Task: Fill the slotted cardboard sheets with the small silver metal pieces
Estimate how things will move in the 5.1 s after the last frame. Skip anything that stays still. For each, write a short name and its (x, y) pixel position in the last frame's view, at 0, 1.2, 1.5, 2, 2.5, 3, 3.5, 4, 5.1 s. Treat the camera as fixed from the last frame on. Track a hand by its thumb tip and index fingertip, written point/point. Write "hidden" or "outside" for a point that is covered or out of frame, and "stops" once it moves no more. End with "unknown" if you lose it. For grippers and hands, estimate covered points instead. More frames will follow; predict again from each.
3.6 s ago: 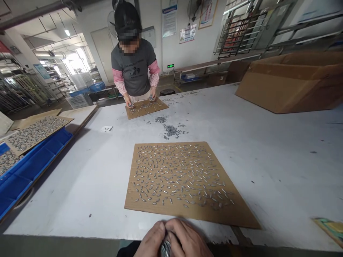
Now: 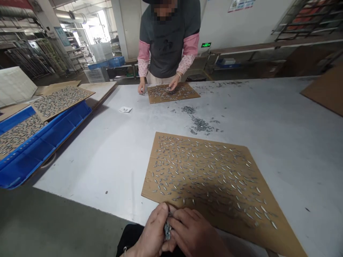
handful of small silver metal pieces: (167, 230) (185, 247) (191, 250) (197, 247) (202, 247) (193, 253) (175, 237) outside (236, 253)
left hand: (166, 202)/(174, 217) (190, 218)/(192, 234) (197, 221)/(197, 236) (207, 223)/(205, 238) (213, 233)/(212, 239) (198, 217)/(199, 237) (184, 215)/(184, 225) (222, 226)/(219, 242) (257, 238)/(242, 243)
right hand: (174, 227)/(166, 224) (202, 233)/(193, 232) (197, 248)/(194, 254) (215, 241)/(214, 246) unknown

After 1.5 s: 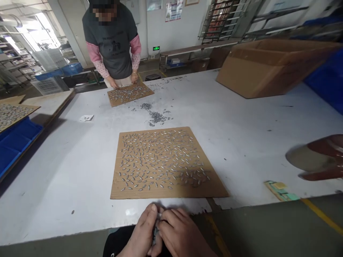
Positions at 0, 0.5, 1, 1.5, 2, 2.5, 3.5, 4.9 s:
handful of small silver metal pieces: (155, 231) (160, 226) (163, 224) (156, 233) (143, 226) (169, 233) (187, 215) (192, 220)
left hand: (156, 204)/(162, 216) (163, 202)/(167, 215) (169, 208)/(172, 213) (155, 200)/(162, 216) (146, 204)/(151, 213) (172, 199)/(177, 213) (196, 197)/(192, 205) (200, 199)/(198, 208)
right hand: (162, 227)/(161, 233) (174, 214)/(173, 218) unknown

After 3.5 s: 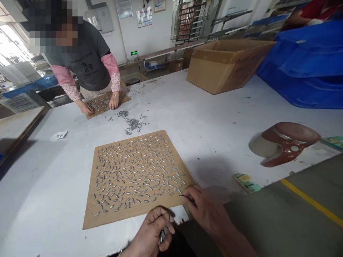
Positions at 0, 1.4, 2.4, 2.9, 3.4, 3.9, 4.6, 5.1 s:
handful of small silver metal pieces: (162, 235) (168, 239) (144, 248) outside outside outside outside outside
left hand: (170, 211)/(169, 219) (173, 214)/(176, 222) (145, 216)/(156, 227) (130, 223)/(145, 231) (112, 240)/(120, 250) (103, 256)/(109, 255) (90, 245)/(106, 240) (95, 249)/(104, 249)
right hand: (186, 194)/(187, 200) (190, 180)/(188, 185) (182, 193)/(180, 192) (144, 243)/(140, 250) (121, 239)/(121, 242) (115, 215)/(119, 221) (107, 245)/(107, 254) (109, 209)/(110, 218)

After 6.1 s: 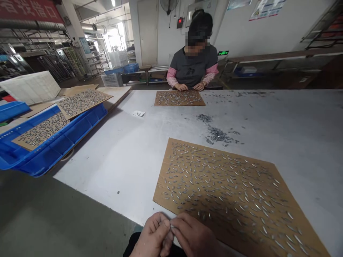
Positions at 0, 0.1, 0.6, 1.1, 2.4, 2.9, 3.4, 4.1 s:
handful of small silver metal pieces: (163, 236) (162, 237) (158, 229) (158, 226) hidden hidden hidden hidden
left hand: (168, 218)/(168, 232) (166, 214)/(166, 226) (158, 208)/(163, 220) (158, 207)/(165, 218) (158, 199)/(166, 209) (154, 177)/(164, 180) (151, 167)/(158, 167) unknown
right hand: (177, 228)/(171, 232) (173, 222)/(170, 228) (170, 173)/(172, 180) (172, 174)/(173, 180) (169, 158)/(170, 161) (162, 197)/(162, 201) (174, 158)/(171, 159) (181, 153)/(180, 153)

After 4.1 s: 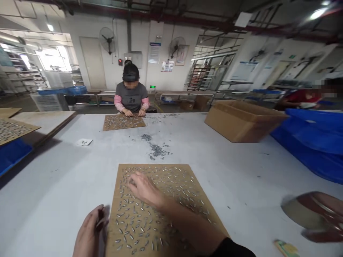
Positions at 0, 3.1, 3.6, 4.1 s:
cardboard sheet with silver pieces: (160, 213) hidden hidden outside

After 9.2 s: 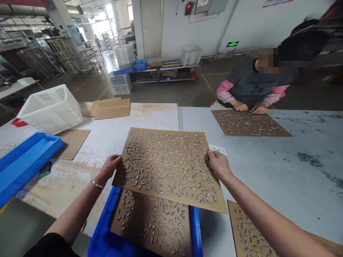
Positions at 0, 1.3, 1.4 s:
cardboard sheet with silver pieces: (167, 164) (170, 200) (167, 199)
left hand: (124, 158)/(123, 160) outside outside

